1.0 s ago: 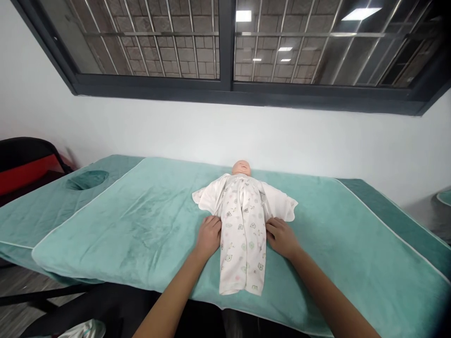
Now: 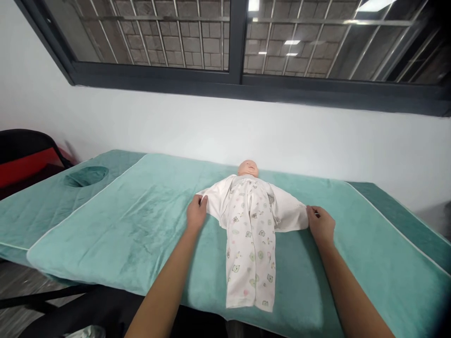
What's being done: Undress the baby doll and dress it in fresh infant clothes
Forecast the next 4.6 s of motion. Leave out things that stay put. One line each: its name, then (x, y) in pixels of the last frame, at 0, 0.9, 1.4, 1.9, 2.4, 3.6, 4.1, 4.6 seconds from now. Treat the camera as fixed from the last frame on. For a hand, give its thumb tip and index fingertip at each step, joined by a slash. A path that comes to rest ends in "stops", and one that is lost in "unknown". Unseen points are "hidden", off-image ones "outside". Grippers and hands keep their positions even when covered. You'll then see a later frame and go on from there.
white printed baby shirt: (249, 194) (248, 197) (249, 197) (252, 200) (250, 205) (245, 202) stops
left hand: (205, 197)/(205, 202) (205, 198)/(206, 202) (207, 195)/(209, 196) (262, 210)/(262, 211) (248, 173)/(248, 177) (247, 171)/(248, 172) stops
right hand: (308, 207)/(307, 210) (257, 191)/(257, 194) (270, 192)/(271, 203) (269, 193)/(271, 203) (255, 181)/(258, 185) (251, 171)/(249, 175) stops

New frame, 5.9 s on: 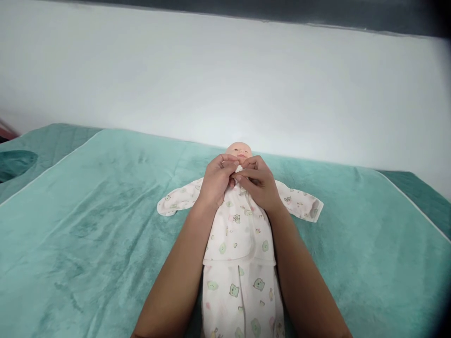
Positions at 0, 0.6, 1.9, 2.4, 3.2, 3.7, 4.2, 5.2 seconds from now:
left hand: (242, 164)/(238, 161) (243, 174)/(246, 161) (247, 166)/(245, 166) (244, 168)/(242, 172) (240, 173)/(242, 162) (247, 187)/(250, 188) (245, 180)/(243, 186) (243, 188)/(244, 185)
right hand: (240, 177)/(236, 181) (243, 173)/(246, 166) (245, 169)/(247, 168) (244, 170)/(246, 168) (248, 164)/(249, 165) (247, 192)/(253, 196) (246, 188)/(249, 196) (249, 187)/(250, 194)

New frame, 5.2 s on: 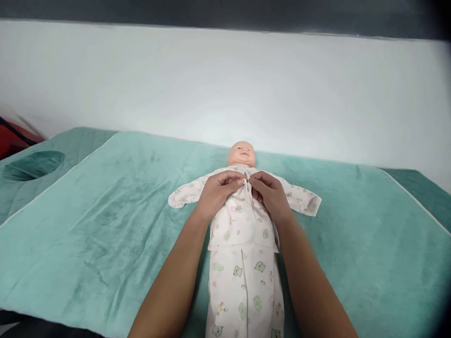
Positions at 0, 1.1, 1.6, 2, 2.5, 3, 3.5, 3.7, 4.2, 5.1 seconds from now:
left hand: (245, 181)/(245, 179) (245, 183)/(244, 181) (245, 184)/(243, 181) (240, 184)/(237, 178) (242, 181)/(240, 174) (242, 180)/(240, 179) (241, 203)/(240, 204) (241, 210)/(243, 205) stops
right hand: (250, 180)/(251, 187) (247, 183)/(251, 180) (243, 187)/(248, 181) (242, 189)/(245, 180) (247, 182)/(246, 181) (246, 182)/(247, 180) (249, 208)/(255, 209) (248, 204)/(254, 211) (254, 200)/(255, 202) (253, 204)/(258, 206)

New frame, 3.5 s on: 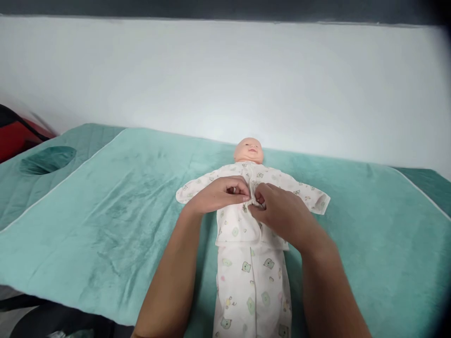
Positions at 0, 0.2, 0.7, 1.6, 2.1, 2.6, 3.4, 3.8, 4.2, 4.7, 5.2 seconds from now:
left hand: (250, 199)/(249, 200) (249, 206)/(252, 201) (252, 205)/(248, 200) (250, 207)/(248, 200) (249, 201)/(245, 201) (259, 207)/(257, 203) (262, 207)/(258, 206) (262, 205)/(258, 204) (263, 205)/(257, 204) (265, 210)/(258, 208) (261, 204)/(258, 207)
right hand: (257, 205)/(263, 205) (256, 200)/(262, 207) (262, 197)/(263, 199) (261, 200)/(266, 203) (259, 198)/(260, 199) (268, 212)/(271, 217) (264, 208)/(269, 217) (266, 206)/(264, 211) (260, 210)/(263, 205) stops

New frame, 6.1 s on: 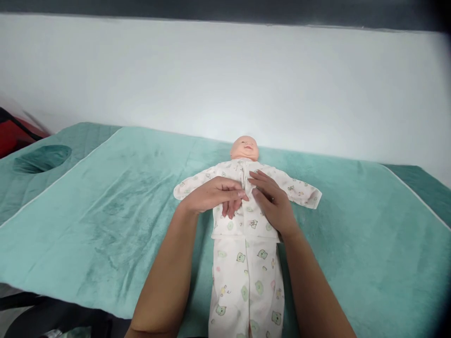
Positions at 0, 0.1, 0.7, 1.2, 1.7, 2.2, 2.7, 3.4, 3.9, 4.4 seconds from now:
left hand: (246, 190)/(245, 201) (240, 177)/(243, 185) (228, 177)/(231, 177) (196, 194)/(188, 180) (177, 191)/(180, 181) (170, 185)/(171, 180) (170, 184)/(173, 179) (175, 198)/(180, 181) (182, 210)/(185, 194) (239, 241)/(245, 224)
right hand: (258, 191)/(250, 181) (258, 191)/(249, 184) (266, 188)/(262, 176) (275, 241)/(279, 207) (312, 188)/(313, 193) (323, 180)/(321, 184) (318, 178)/(319, 181) (301, 195)/(303, 183) (291, 228)/(294, 207) (253, 238)/(249, 225)

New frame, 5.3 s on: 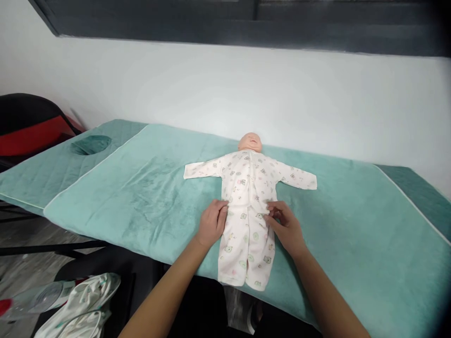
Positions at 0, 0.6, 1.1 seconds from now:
left hand: (224, 210)/(229, 204) (222, 213)/(226, 209) (235, 279)/(232, 252)
right hand: (268, 216)/(268, 205) (276, 220)/(272, 218) (255, 284)/(258, 285)

